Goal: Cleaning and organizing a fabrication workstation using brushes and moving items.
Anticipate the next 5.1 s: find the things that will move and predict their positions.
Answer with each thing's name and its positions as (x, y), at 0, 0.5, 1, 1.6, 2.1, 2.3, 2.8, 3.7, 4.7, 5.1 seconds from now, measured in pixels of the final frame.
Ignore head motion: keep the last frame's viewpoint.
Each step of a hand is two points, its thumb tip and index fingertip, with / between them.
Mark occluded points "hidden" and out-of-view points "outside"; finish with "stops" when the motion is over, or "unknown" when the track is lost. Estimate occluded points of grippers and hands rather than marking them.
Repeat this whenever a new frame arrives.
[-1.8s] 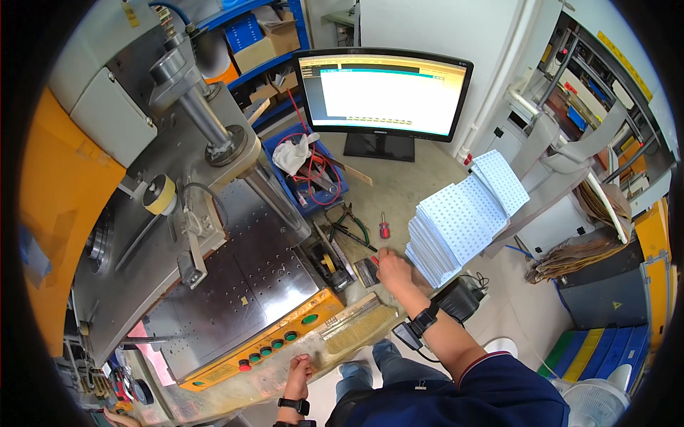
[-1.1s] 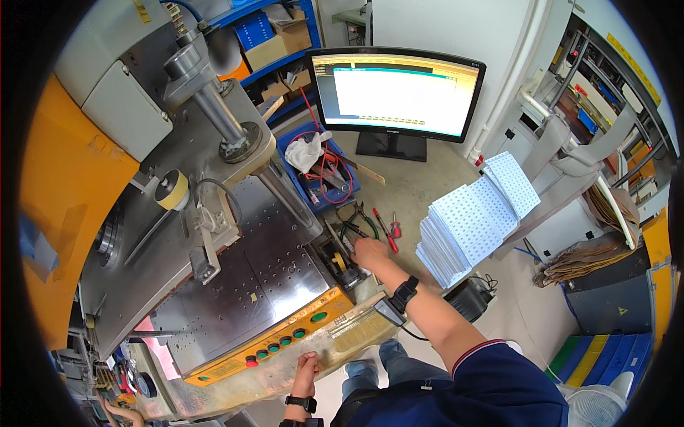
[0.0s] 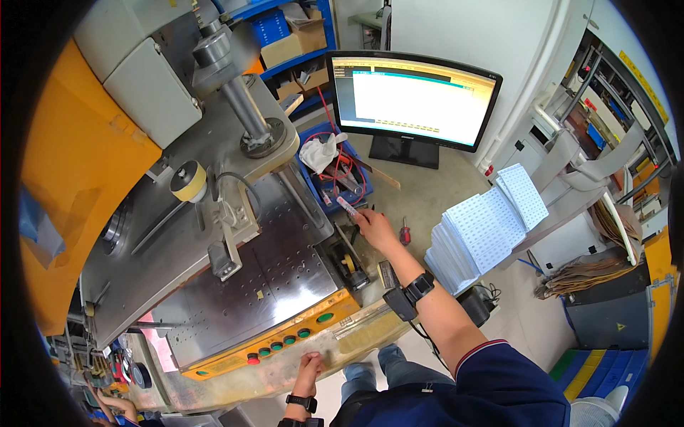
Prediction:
red marker pen: (393, 230) (393, 230) (393, 230) hidden hidden hidden (390, 219) hidden (394, 205) (394, 205)
stubby red screwdriver: (405, 233) (405, 233) (405, 233) (405, 233) (405, 233) (405, 233) (405, 233) hidden (342, 220) hidden
clear plastic tube with pink label: (348, 207) (347, 192) (345, 193) (366, 182) (359, 181) (358, 176) (360, 182) stops
right hand: (356, 216)/(358, 215) (349, 203)/(352, 194) (351, 205)/(350, 201) (371, 195)/(373, 190) (376, 185)/(380, 181) (370, 189)/(377, 182) (384, 246)/(388, 242) (367, 225)/(371, 210) (352, 222)/(355, 210) (330, 200)/(338, 208)

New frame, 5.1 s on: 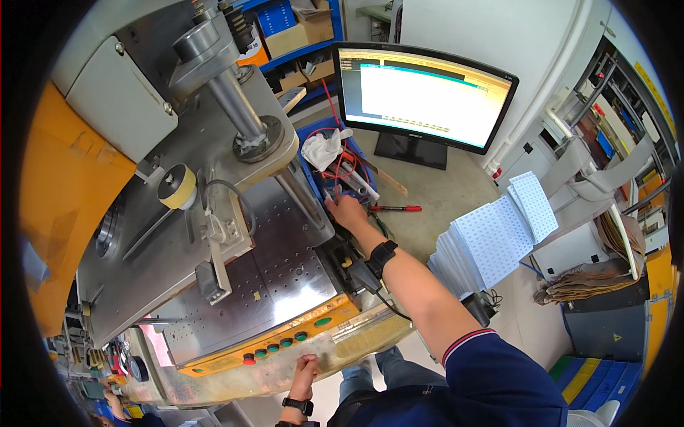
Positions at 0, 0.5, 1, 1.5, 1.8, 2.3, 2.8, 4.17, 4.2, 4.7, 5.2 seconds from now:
red marker pen: (398, 208) (398, 208) (398, 208) (398, 208) (398, 208) (398, 208) (379, 210) (350, 239) (350, 239) (350, 239) hidden
green-handled pliers: (379, 223) (379, 223) (379, 223) (379, 223) (379, 223) (379, 223) (379, 223) (370, 219) (369, 218) (377, 223) (354, 236)
long translucent plastic tube: (329, 197) (362, 235) (345, 216) (335, 205) (331, 208) hidden hidden hidden hidden hidden hidden
right hand: (328, 200)/(336, 209) (397, 254)/(397, 279) (365, 229)/(363, 245) (348, 211)/(346, 227) (342, 212)/(341, 230) (345, 194)/(350, 198) (389, 212)/(389, 207) (379, 227)/(387, 223) (379, 230)/(387, 225) (391, 240)/(399, 237) (379, 270)/(383, 255)

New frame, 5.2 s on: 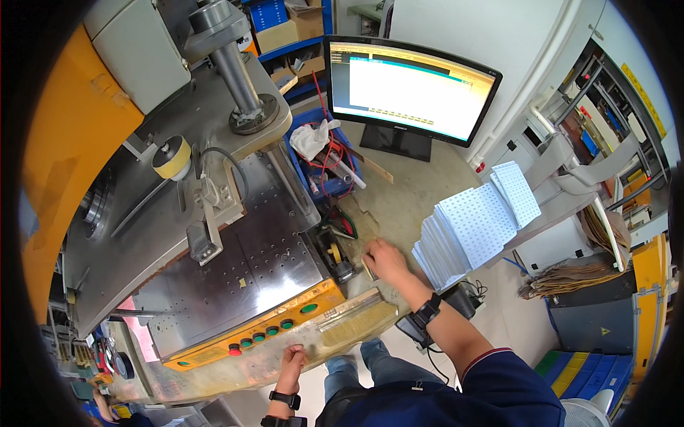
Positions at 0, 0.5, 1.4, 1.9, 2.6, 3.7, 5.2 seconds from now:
small dark-bristled brush: (370, 267) (377, 242) (311, 161) (311, 161) (311, 161) hidden hidden
wide wooden brush with tan bristles: (354, 316) (365, 309) (350, 315) (354, 318) (387, 217) (383, 284) (233, 385)
left hand: (303, 353)/(302, 349) (349, 325)/(347, 306) (325, 341)/(311, 322) (334, 337)/(324, 320) (307, 350)/(306, 340) (286, 377)/(285, 367) outside/(178, 422)
right hand: (365, 258)/(370, 243) (382, 249)/(385, 242) (359, 278)/(358, 267) (370, 321)/(368, 297) (386, 239)/(395, 219) (395, 302)/(392, 282) (252, 376)/(236, 376)

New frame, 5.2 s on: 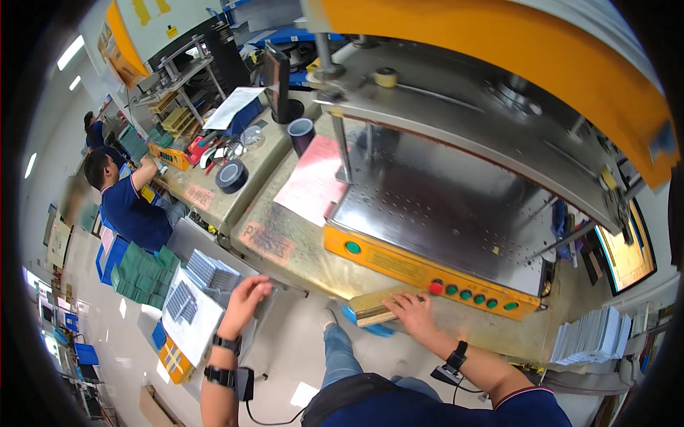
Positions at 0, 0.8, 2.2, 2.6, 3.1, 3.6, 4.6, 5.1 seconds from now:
wide wooden brush with tan bristles: (376, 306) (279, 241) (393, 205) stops
pink laminated sheet: (315, 179) (332, 186) (172, 130) (182, 121) (193, 126) (195, 121) (185, 120) (211, 147)
thin yellowish tape roll: hidden (355, 109) (355, 109) (355, 109) (356, 114) (343, 97) (294, 156) (524, 270)
left hand: (263, 287)/(267, 280) (310, 176)/(308, 170) (162, 162)/(161, 157) (168, 149)/(169, 148) (177, 151)/(178, 153) (179, 147)/(181, 147) (166, 160)/(170, 153) (167, 211)/(175, 210)
right hand: (401, 314)/(388, 303) (293, 251)/(281, 240) (304, 153)/(310, 145) (356, 118)/(357, 117) (358, 127)/(355, 127) (348, 100)/(343, 101) (320, 154)/(312, 154) (512, 288)/(513, 277)

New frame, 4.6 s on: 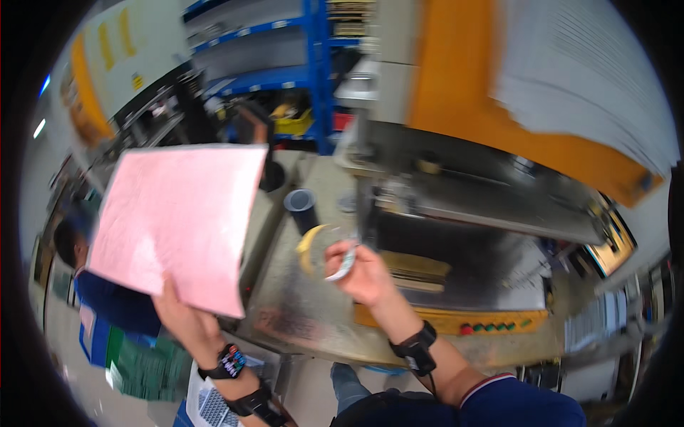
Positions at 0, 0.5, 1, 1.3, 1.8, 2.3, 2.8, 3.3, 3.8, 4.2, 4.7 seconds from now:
wide wooden brush with tan bristles: (415, 272) (415, 272) (415, 272) (415, 272) (415, 272) (415, 272) (415, 272) (415, 272) (382, 277) (315, 278) (303, 276)
pink laminated sheet: (180, 224) (222, 261) (181, 350) (166, 363) (147, 325) (176, 280) (234, 314) (271, 390) outside (220, 407) (185, 386)
thin yellowish tape roll: (326, 253) (530, 290) (557, 289) (557, 289) (557, 289) (557, 289) (557, 289) (557, 289) (557, 289) hidden hidden
tall dark blue film roll: (302, 211) (302, 211) (302, 211) (302, 211) (299, 207) (314, 272) (531, 269) stops
left hand: (164, 276)/(162, 263) (198, 349)/(202, 341) (180, 414)/(164, 391) (172, 421)/(161, 411) (142, 387)/(140, 384) (155, 357)/(150, 345) (210, 372)/(204, 359) outside outside outside outside
right hand: (351, 245)/(345, 248) (522, 306)/(521, 298) (491, 309)/(486, 299) (303, 285)/(295, 262) (290, 218)/(294, 214) (322, 285)/(331, 280) (531, 281)/(537, 276) (488, 282)/(493, 262) (412, 288)/(406, 269) (340, 299)/(335, 281) (306, 242)/(330, 222)

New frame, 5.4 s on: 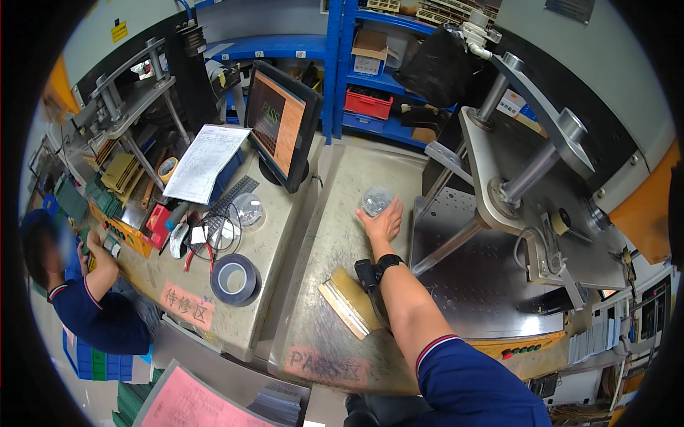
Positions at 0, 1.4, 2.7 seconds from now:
wide wooden brush with tan bristles: (351, 302) (351, 302) (387, 164)
pink laminated sheet: (198, 408) (237, 420) hidden
round clear container of small metal parts: (377, 204) (500, 300) (504, 302)
right hand: (361, 213)/(400, 198) (475, 314)/(509, 284) (383, 166)/(387, 159)

